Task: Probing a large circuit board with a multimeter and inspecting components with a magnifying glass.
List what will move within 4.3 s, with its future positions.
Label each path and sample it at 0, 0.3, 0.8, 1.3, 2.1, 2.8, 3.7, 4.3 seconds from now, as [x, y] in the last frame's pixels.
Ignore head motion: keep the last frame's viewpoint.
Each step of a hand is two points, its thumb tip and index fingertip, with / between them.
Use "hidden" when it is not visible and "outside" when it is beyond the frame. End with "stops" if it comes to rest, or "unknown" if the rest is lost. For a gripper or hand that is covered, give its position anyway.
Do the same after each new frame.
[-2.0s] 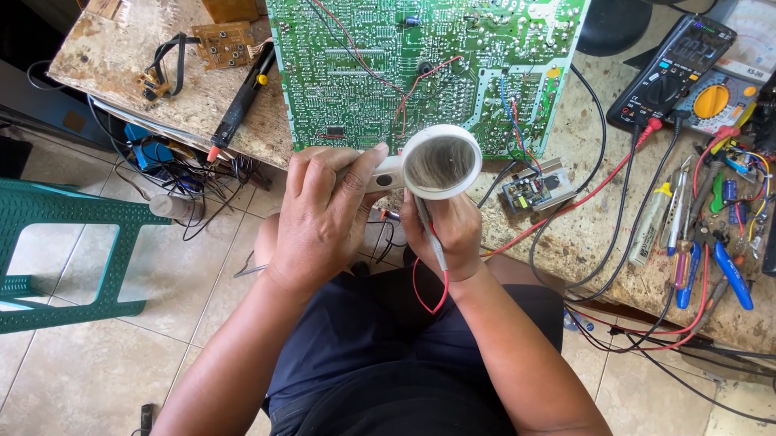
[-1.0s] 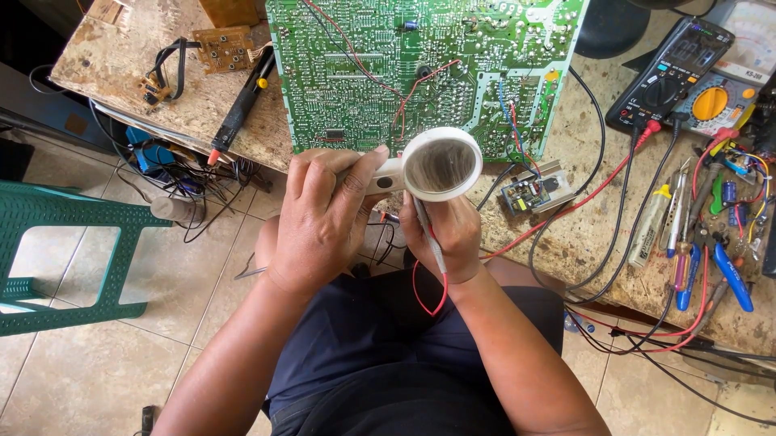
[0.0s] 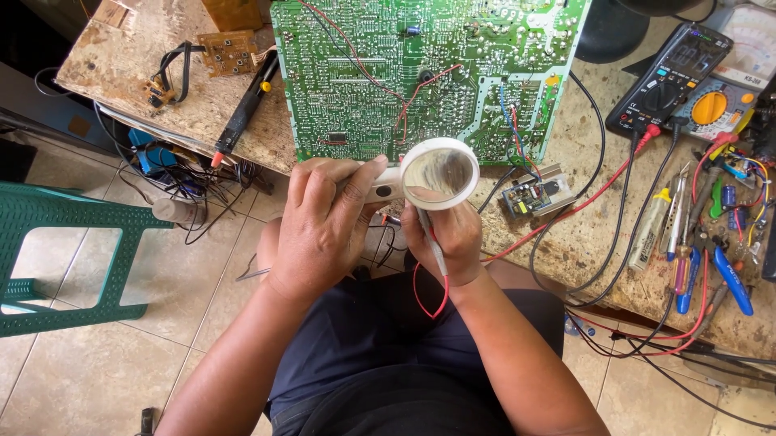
white magnifying glass: [404, 180] [396, 187] [395, 195] [396, 194] [294, 147] [112, 51] stops
red and grey multimeter probe: [430, 237] [431, 238] [432, 240] [434, 239] [426, 220] stops
black power plug with cord: hidden hidden hidden hidden [326, 256] [326, 256] [214, 210] [168, 169]
left hand: [386, 193]/[380, 163] [380, 199]/[375, 166] [378, 208]/[374, 176] [377, 205]/[373, 176] [290, 177]/[257, 142] [75, 99]/[45, 110] [222, 217]/[216, 213] [176, 172]/[148, 181]
right hand: [410, 201]/[418, 198] [407, 197]/[408, 193] [401, 199]/[405, 188] [403, 200]/[403, 187] [409, 197]/[411, 190] [405, 205]/[411, 195] stops

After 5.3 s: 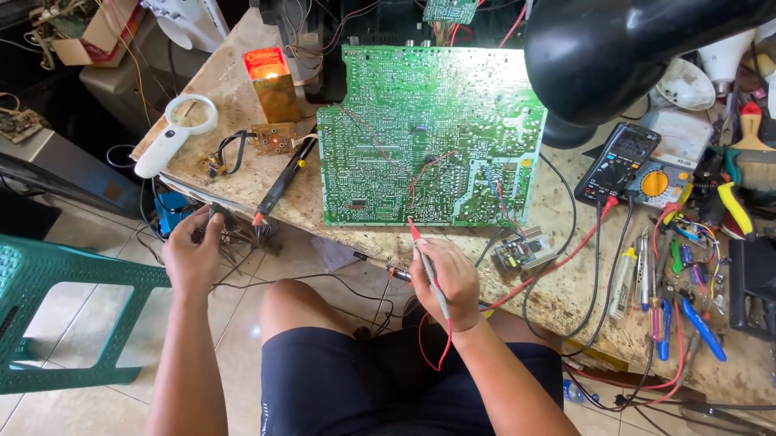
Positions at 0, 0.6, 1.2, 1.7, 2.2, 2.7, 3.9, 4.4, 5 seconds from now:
black power plug with cord: [207, 219] [203, 215] [205, 219] [201, 219] [225, 266] [272, 307] [310, 289] [311, 288] [262, 262]
left hand: [218, 215]/[213, 213] [214, 217]/[209, 217] [217, 218]/[211, 216] [210, 221]/[205, 216] [226, 275]/[220, 277] [285, 305]/[274, 304] [321, 289]/[306, 287] [321, 288]/[307, 286] [265, 267]/[257, 269]
right hand: [415, 252]/[416, 247] [416, 255]/[418, 245] [416, 253]/[418, 247] [417, 257]/[420, 247] [425, 252]/[427, 246] [433, 252]/[434, 249] [419, 258]/[422, 252] [416, 255]/[417, 250] [415, 257]/[413, 249]

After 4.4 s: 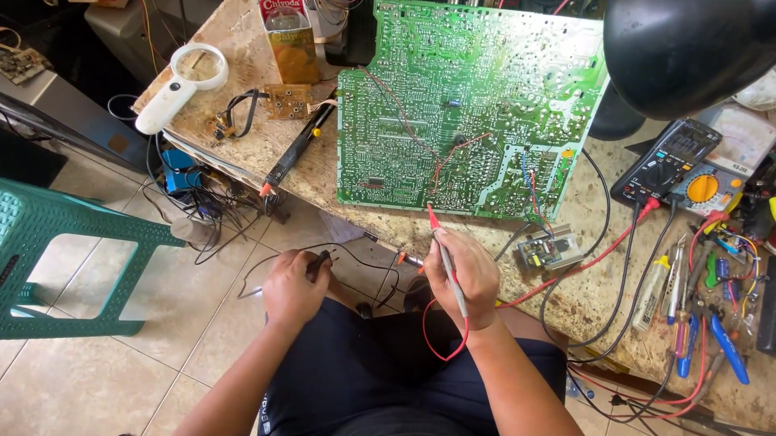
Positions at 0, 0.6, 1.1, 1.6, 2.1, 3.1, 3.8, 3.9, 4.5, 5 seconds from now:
black power plug with cord: [318, 263] [268, 232] [212, 197] [216, 187] [217, 186] [212, 185] [211, 192] [208, 187] [305, 262] [310, 252]
left hand: [328, 264]/[313, 261] [271, 238]/[263, 240] [220, 194]/[212, 194] [225, 184]/[215, 183] [226, 180]/[216, 178] [220, 184]/[212, 184] [221, 191]/[214, 189] [218, 186]/[210, 184] [313, 267]/[301, 268] [320, 254]/[307, 255]

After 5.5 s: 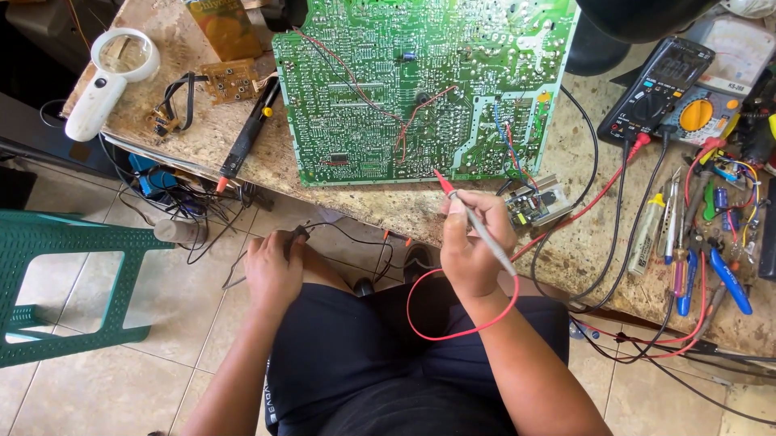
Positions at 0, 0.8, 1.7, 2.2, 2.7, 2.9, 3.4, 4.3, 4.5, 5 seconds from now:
red and grey multimeter probe: [474, 222] [482, 215] [476, 216] [542, 252] [666, 117] [663, 116] [674, 116] [468, 218] [482, 210] [478, 211]
black power plug with cord: [295, 237] [295, 238] [232, 227] [288, 254] [294, 244] stops
left hand: [304, 240]/[291, 243] [304, 238]/[291, 242] [232, 231]/[229, 231] [293, 255]/[287, 253] [298, 247]/[291, 244] [300, 245]/[294, 241] [303, 242]/[296, 240] [306, 244]/[295, 246] stops
right hand: [458, 205]/[458, 198] [460, 197]/[462, 191] [455, 199]/[456, 191] [525, 224]/[537, 209] [636, 111]/[649, 110] [652, 107]/[650, 114] [648, 105]/[660, 116] [442, 200]/[450, 187] [460, 195]/[462, 186] [459, 198]/[461, 187]

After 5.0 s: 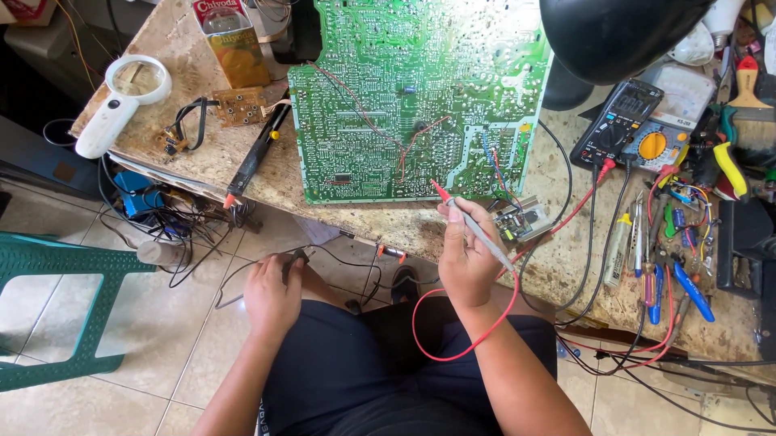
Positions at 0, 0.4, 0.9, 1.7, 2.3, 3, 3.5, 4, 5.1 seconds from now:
black power plug with cord: [293, 259] [294, 260] [293, 260] [179, 219] [180, 201] stops
left hand: [301, 262]/[289, 263] [301, 262]/[291, 263] [300, 262]/[290, 263] [185, 214]/[180, 216] [184, 200]/[176, 200] [182, 199]/[174, 198] [182, 199]/[175, 199] [181, 197]/[174, 201] [181, 204]/[178, 205]

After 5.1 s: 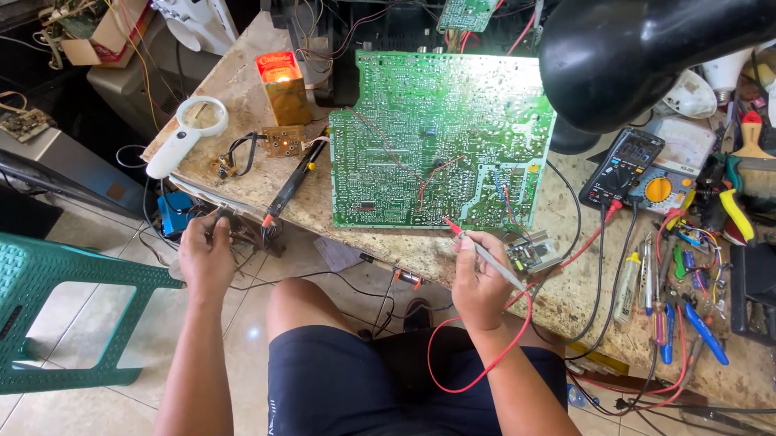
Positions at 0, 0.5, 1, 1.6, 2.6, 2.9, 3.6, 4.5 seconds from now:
red and grey multimeter probe: [484, 252] [479, 256] [472, 253] [470, 245] [464, 219] stops
black power plug with cord: [217, 220] [315, 299] [318, 287] [320, 286] [323, 284] [323, 283] [293, 278] [220, 218]
left hand: [221, 220]/[218, 221] [319, 299]/[312, 300] [323, 293]/[313, 290] [324, 292]/[316, 286] [328, 287]/[319, 282] [328, 287]/[319, 282] [300, 279]/[295, 280] [225, 216]/[217, 215]
right hand: [470, 240]/[467, 234] [466, 247]/[467, 234] [466, 246]/[467, 239] [467, 249]/[465, 238] [464, 229]/[467, 216] stops

